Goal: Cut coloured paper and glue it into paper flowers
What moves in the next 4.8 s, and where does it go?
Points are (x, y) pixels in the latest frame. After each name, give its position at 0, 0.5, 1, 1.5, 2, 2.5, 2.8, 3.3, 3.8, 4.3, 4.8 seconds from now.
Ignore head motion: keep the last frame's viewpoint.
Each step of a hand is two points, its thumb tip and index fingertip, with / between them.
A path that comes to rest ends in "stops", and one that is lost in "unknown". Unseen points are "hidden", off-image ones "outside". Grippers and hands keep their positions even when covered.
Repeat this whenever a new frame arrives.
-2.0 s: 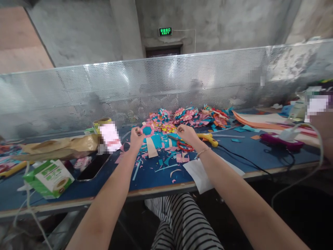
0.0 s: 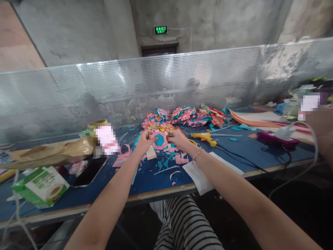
pink paper flower with blue centre: (159, 140) (158, 140) (158, 137) (157, 139) (158, 140) (158, 139) (158, 138) (155, 135) (155, 139) (152, 136) (161, 147)
small cream paper strip: hidden hidden (162, 133) (157, 138) (156, 136) (156, 136) hidden hidden hidden hidden hidden
left hand: (158, 138)/(154, 135) (157, 138)/(153, 135) (157, 139)/(154, 137) (151, 136)/(154, 139) (151, 135)/(153, 138) (150, 136)/(153, 138) (153, 136)/(152, 137) (157, 138)/(152, 137) (158, 141)/(151, 139) (151, 133)/(148, 135) (160, 143)/(155, 142)
right hand: (166, 141)/(164, 138) (164, 142)/(163, 133) (166, 139)/(163, 133) (167, 140)/(156, 138) (165, 140)/(156, 134) (165, 141)/(155, 135) (167, 139)/(159, 127) (170, 131)/(172, 133) (169, 133)/(171, 133) stops

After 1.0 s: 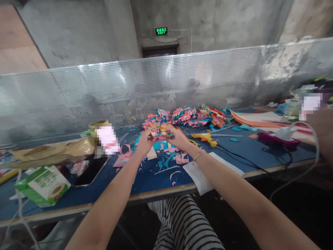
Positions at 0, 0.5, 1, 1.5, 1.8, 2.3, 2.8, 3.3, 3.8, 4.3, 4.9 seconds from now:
pink paper flower with blue centre: (159, 138) (157, 139) (158, 140) (158, 139) (159, 138) (156, 136) (156, 139) (153, 136) (162, 147) (160, 151) (160, 151)
small cream paper strip: (163, 133) (157, 138) (156, 137) (156, 136) hidden hidden hidden hidden hidden hidden hidden
left hand: (157, 139)/(154, 137) (152, 136)/(154, 139) (151, 136)/(153, 138) (151, 136)/(153, 138) (153, 136)/(153, 137) (158, 138)/(153, 137) (158, 141)/(152, 139) (152, 133)/(148, 135) (161, 143)/(156, 142) (161, 139)/(159, 140) (161, 140)/(160, 142)
right hand: (166, 140)/(163, 134) (167, 140)/(157, 138) (166, 140)/(156, 134) (166, 142)/(156, 135) (168, 139)/(160, 127) (170, 132)/(172, 133) (169, 133)/(171, 133) (170, 133)/(174, 134) (172, 134)/(173, 133) (167, 140)/(163, 137) (167, 142)/(162, 140)

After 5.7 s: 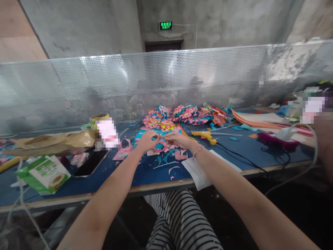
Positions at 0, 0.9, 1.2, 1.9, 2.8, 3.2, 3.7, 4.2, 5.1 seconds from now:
small cream paper strip: hidden hidden hidden hidden hidden hidden (163, 136) (162, 138) (154, 131)
left hand: (159, 138)/(159, 141) (157, 138)/(158, 140) (157, 139)/(158, 141) (149, 134)/(148, 138) (148, 137)/(150, 139) (150, 137)/(152, 137) (160, 137)/(163, 132) (164, 138)/(164, 136) (155, 132)/(151, 132)
right hand: (165, 140)/(162, 140) (165, 141)/(161, 141) (166, 141)/(160, 140) (169, 137)/(170, 139) (169, 144)/(166, 144) (169, 137)/(167, 134) (165, 135)/(164, 131) (163, 137)/(163, 131) unknown

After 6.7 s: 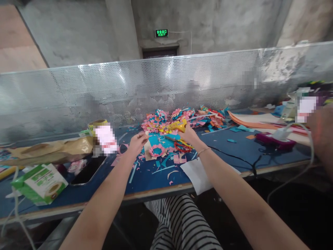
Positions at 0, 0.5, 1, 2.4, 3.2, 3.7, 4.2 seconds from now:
small cream paper strip: (147, 135) (151, 138) (153, 138) (152, 138) (147, 136) (154, 133) (159, 136)
yellow hot glue gun: (178, 126) (174, 127) (171, 129) (173, 127) (193, 133) (206, 137) (206, 137)
left hand: (149, 134)/(146, 135) (153, 136)/(151, 137) (154, 137)/(153, 137) (154, 137)/(151, 136) (151, 135)/(149, 135) (154, 132)/(151, 134) (161, 134)/(158, 135)
right hand: (178, 132)/(183, 128) (174, 134)/(179, 128) (172, 136)/(177, 129) (174, 135)/(178, 128) unknown

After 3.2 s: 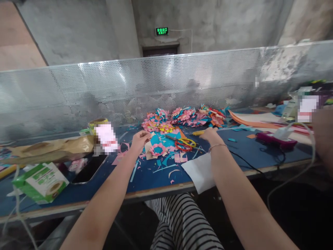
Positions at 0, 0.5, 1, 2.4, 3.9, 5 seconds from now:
small cream paper strip: (148, 135) (155, 132) (160, 135) (161, 136) (158, 137) (158, 138)
yellow hot glue gun: (195, 132) (208, 136) (208, 136) (208, 136) (186, 123) (175, 127)
left hand: (152, 134)/(150, 134) (155, 131)/(152, 133) (162, 133)/(159, 134) (165, 135)/(161, 137) (158, 136)/(156, 137) (159, 137)/(156, 137)

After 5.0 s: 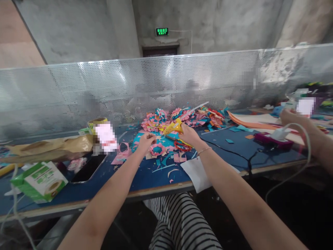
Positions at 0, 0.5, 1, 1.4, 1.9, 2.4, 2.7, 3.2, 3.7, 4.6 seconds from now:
pink paper flower with blue centre: (158, 149) (158, 149) (158, 149) (158, 149) (158, 149) (157, 150) (157, 141) (159, 139) (160, 135) (159, 137)
small cream paper strip: (158, 138) (158, 137) (156, 135) (155, 133) (161, 136) (169, 133) (168, 130) (165, 135) (167, 131) (168, 130)
yellow hot glue gun: (174, 127) (176, 127) (199, 133) (210, 137) stops
left hand: (159, 136)/(155, 137) (159, 135)/(156, 136) (157, 135)/(154, 134) (158, 135)/(154, 136) (163, 139)/(160, 139) (155, 146)/(152, 146) (157, 137)/(153, 137) (156, 132)/(153, 131) (162, 142)/(158, 135) (157, 140)/(153, 133)
right hand: (180, 134)/(179, 129) (179, 134)/(181, 128) (197, 137)/(200, 133) (188, 132)/(188, 129) (162, 138)/(165, 140) (169, 137)/(171, 136) (169, 134)/(171, 133) (165, 138)/(168, 138) (166, 134)/(169, 135) (167, 133)/(169, 133)

